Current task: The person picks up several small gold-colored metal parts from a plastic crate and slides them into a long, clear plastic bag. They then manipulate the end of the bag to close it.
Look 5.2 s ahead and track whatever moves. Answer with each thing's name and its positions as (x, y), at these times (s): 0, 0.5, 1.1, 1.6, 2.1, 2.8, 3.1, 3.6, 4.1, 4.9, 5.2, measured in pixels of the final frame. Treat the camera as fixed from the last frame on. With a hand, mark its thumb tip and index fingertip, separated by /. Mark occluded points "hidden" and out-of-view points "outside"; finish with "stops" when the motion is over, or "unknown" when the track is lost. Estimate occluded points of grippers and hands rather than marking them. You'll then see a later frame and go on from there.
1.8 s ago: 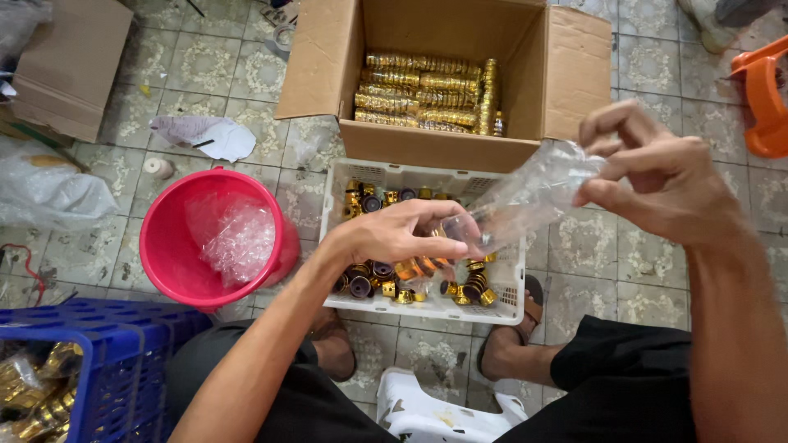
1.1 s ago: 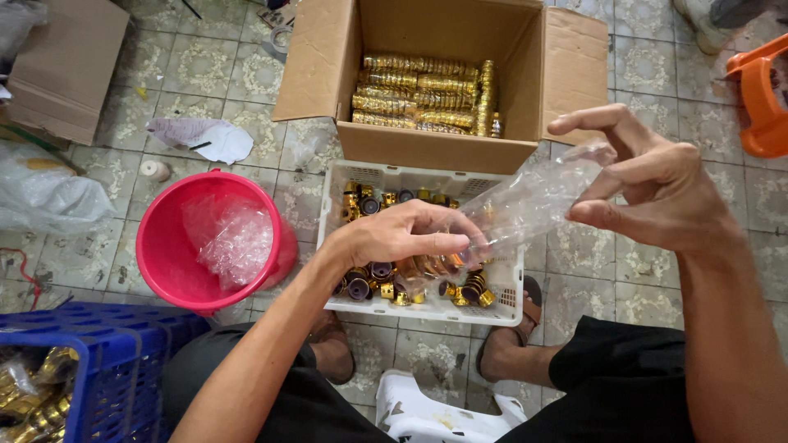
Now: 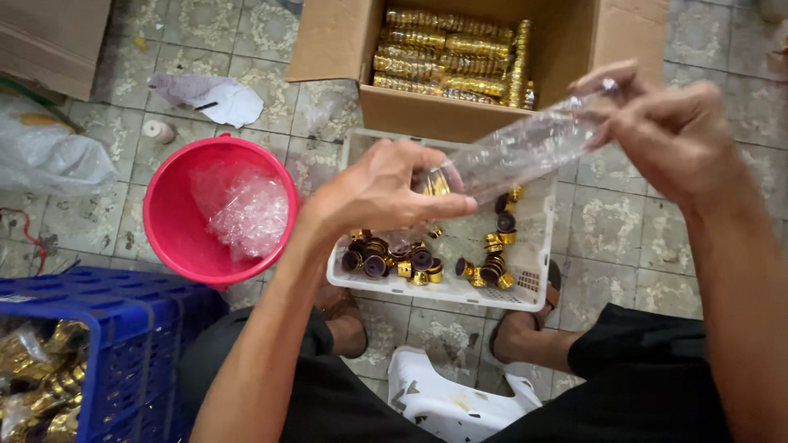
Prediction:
long clear plastic bag of gold parts: (486, 169) (417, 85) (460, 132) (476, 178) (483, 178) (497, 172) (502, 187) (503, 201) (508, 207) (523, 196) (531, 206)
small gold metal cap: hidden hidden (492, 164) (628, 157) (594, 148) (607, 141) (534, 186) (523, 193) (515, 203) (523, 193) (518, 211)
left hand: (466, 209)/(460, 196) (402, 150)/(401, 112) (432, 186)/(431, 131) (447, 225)/(446, 161) (452, 227)/(452, 161) (478, 217)/(477, 153) (478, 225)/(480, 171) (498, 245)/(500, 193) (505, 247)/(513, 187) (540, 234)/(540, 178) (548, 206)/(539, 204)
right hand: (609, 116)/(597, 135) (416, 129)/(392, 132) (501, 172)/(499, 157) (660, 168)/(648, 147) (612, 172)/(610, 167) (597, 174)/(593, 173) (552, 211)/(534, 194) (517, 231)/(518, 197) (535, 225)/(567, 254) (537, 225)/(515, 226) (563, 204)/(567, 219)

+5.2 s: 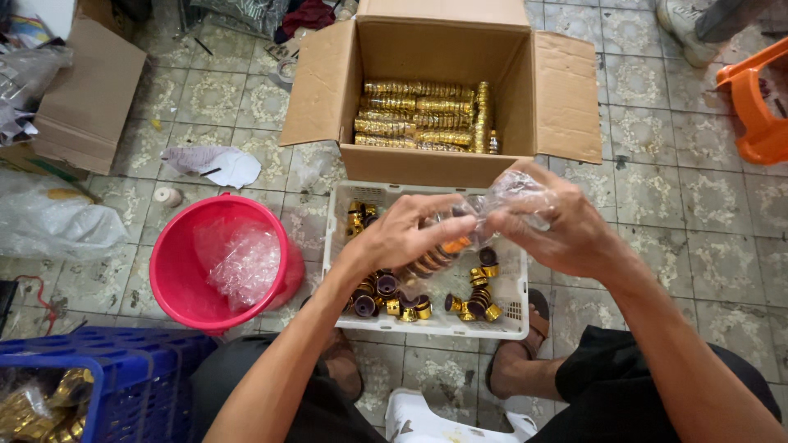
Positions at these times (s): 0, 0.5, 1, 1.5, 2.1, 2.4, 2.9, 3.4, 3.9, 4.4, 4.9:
long clear plastic bag of gold parts: (468, 225) (495, 217) (495, 222) (497, 217) (492, 215) (500, 213) (495, 207) (502, 238) (496, 240) (503, 252) (501, 228)
small gold metal cap: (458, 230) (474, 232) (473, 236) hidden hidden hidden hidden hidden hidden hidden hidden
left hand: (474, 223)/(477, 224) (495, 233)/(503, 219) (494, 262)/(501, 232) (491, 238)/(485, 242) (490, 242)/(486, 240) (490, 250)/(497, 230) (480, 231)/(481, 235) (472, 256)/(470, 263) (475, 257)/(467, 266) (476, 255)/(489, 277) (485, 262)/(488, 253)
right hand: (491, 222)/(501, 235) (522, 192)/(530, 207) (519, 184)/(530, 197) (527, 173)/(523, 185) (544, 218)/(538, 200) (552, 198)/(556, 183) (568, 177)/(570, 177) (569, 218)/(563, 229) (574, 215)/(555, 210) (556, 229)/(607, 232) (553, 217)/(542, 196)

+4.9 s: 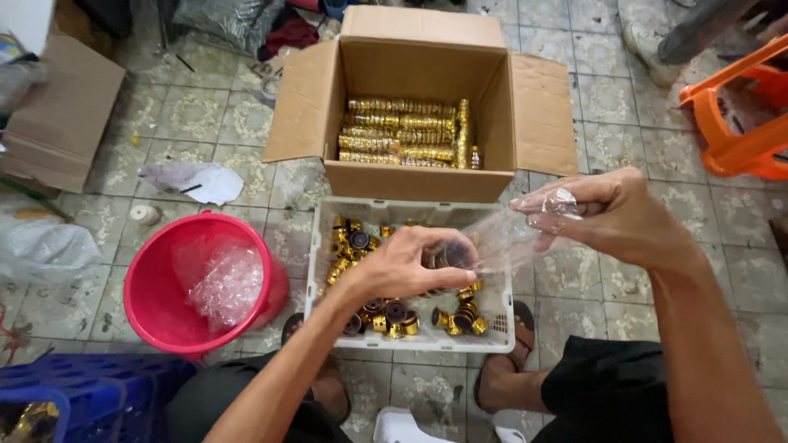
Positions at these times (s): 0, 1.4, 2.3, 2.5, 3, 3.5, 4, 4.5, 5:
long clear plastic bag of gold parts: (485, 242) (343, 127) (436, 184) (442, 201) (431, 234) (441, 223) (439, 234) stops
small gold metal cap: hidden hidden hidden (542, 151) (495, 205) (490, 194) (448, 238) (449, 231) (440, 239)
left hand: (470, 276)/(472, 267) (347, 149)/(364, 137) (422, 229)/(424, 207) (431, 244)/(430, 229) (416, 270)/(414, 248) (431, 259)/(443, 207) (433, 271)/(445, 224) (446, 266)/(459, 221) (450, 262)/(450, 229)
right hand: (534, 230)/(523, 211) (428, 243)/(438, 230) (517, 149)/(507, 150) (568, 164)/(557, 161) (516, 223)/(501, 216) (502, 232)/(495, 216) (477, 258)/(450, 241) (469, 256)/(461, 237) (463, 260)/(441, 244)

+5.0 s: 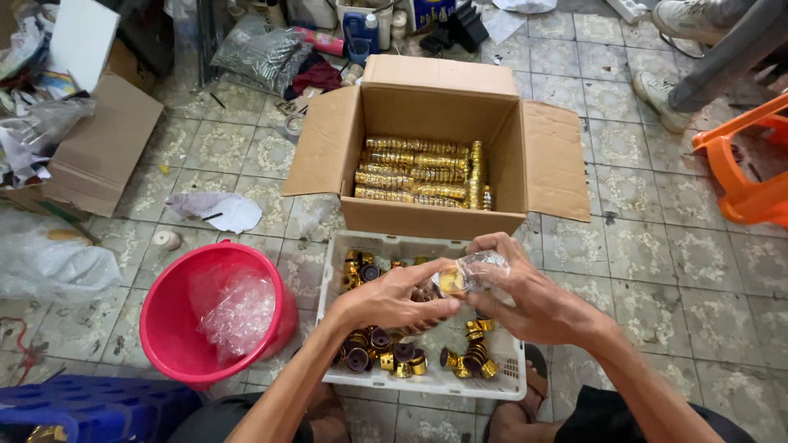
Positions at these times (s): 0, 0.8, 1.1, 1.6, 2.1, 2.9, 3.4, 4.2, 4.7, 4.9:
long clear plastic bag of gold parts: (452, 281) (443, 267) (441, 271) (459, 264) (464, 274) (457, 280) (459, 313) (468, 282) (465, 265) (459, 253)
small gold metal cap: (451, 282) (443, 266) (441, 274) (457, 265) (466, 275) hidden hidden hidden hidden hidden
left hand: (460, 306)/(461, 272) (449, 295)/(451, 256) (447, 309)/(454, 255) (453, 306)/(460, 255) (462, 313)/(470, 258) (466, 310)/(473, 276) (464, 302)/(480, 301) (473, 303)/(470, 295) (462, 294)/(460, 280) (455, 278)/(456, 269)
right hand: (473, 303)/(452, 286) (469, 281)/(463, 288) (468, 264)/(463, 276) (469, 273)/(500, 273) (488, 257)/(502, 279) (465, 296)/(458, 305) (489, 283)/(523, 308) (488, 259)/(514, 296) (533, 227)/(532, 256) (549, 246)/(509, 238)

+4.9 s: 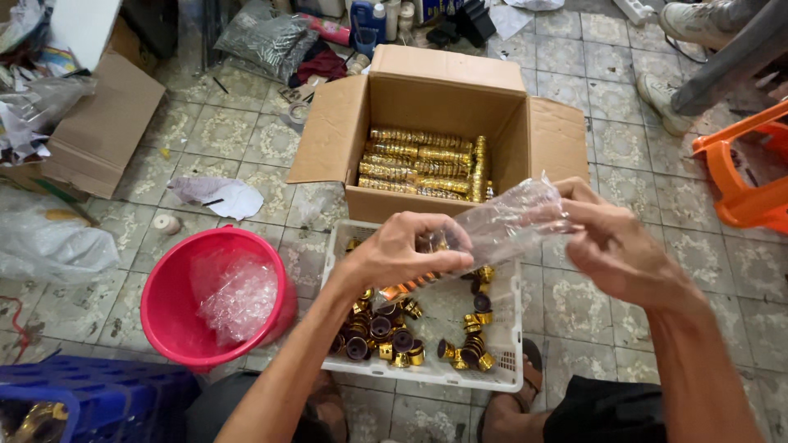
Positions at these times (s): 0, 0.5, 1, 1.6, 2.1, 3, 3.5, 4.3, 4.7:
long clear plastic bag of gold parts: (470, 240) (486, 252) (474, 261) (419, 217) (351, 173) (424, 223) (434, 263) (456, 260) (450, 262)
small gold metal cap: hidden hidden hidden hidden hidden (520, 214) (523, 246) (475, 260) (457, 260)
left hand: (466, 264)/(467, 255) (470, 260)/(484, 258) (474, 273)/(482, 281) (410, 234)/(417, 241) (354, 192)/(361, 186) (425, 253)/(416, 221) (427, 290)/(416, 256) (456, 278)/(446, 241) (459, 288)/(456, 243)
right hand: (562, 234)/(520, 227) (549, 219)/(546, 236) (542, 222)/(541, 238) (573, 176)/(568, 190) (434, 265)/(434, 261) (519, 234)/(514, 214) (538, 268)/(527, 225) (487, 274)/(483, 257) (468, 276)/(476, 227)

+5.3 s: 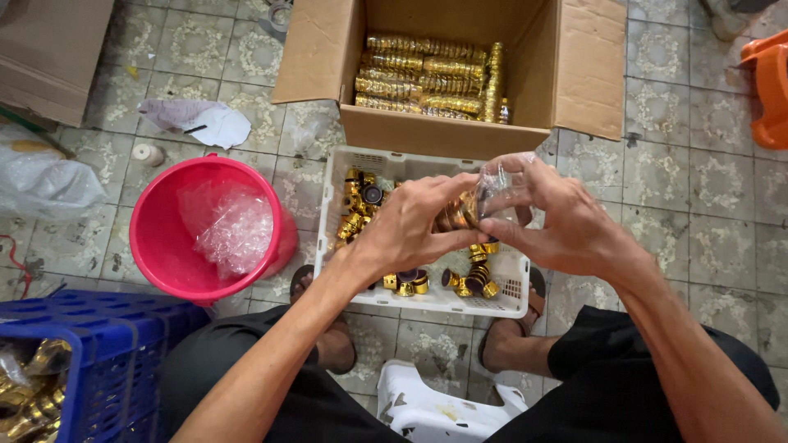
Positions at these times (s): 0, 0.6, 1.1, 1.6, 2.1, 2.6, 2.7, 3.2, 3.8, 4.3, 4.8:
long clear plastic bag of gold parts: (472, 204) (482, 188) (488, 203) (488, 190) (481, 206) (471, 220) (469, 218) (467, 175) (432, 105) (432, 111) (301, 66)
small gold metal cap: (469, 208) (480, 190) (483, 198) (493, 184) (489, 196) hidden hidden hidden hidden hidden hidden
left hand: (484, 237)/(482, 183) (495, 212)/(495, 189) (498, 214)/(510, 200) (496, 224)/(491, 179) (506, 233)/(506, 187) (500, 199)/(497, 205) (491, 201)/(495, 219) (461, 170)/(479, 180) (415, 99)/(449, 87) (416, 100)/(438, 91) (259, 33)/(307, 28)
right hand: (487, 227)/(485, 172) (536, 180)/(548, 133) (527, 242)/(507, 215) (515, 189)/(519, 207) (503, 183)/(506, 212) (498, 181)/(502, 206) (501, 181)/(503, 202) (560, 129)/(558, 105) (429, 208)/(458, 158) (429, 211)/(454, 186) (492, 192)/(487, 191)

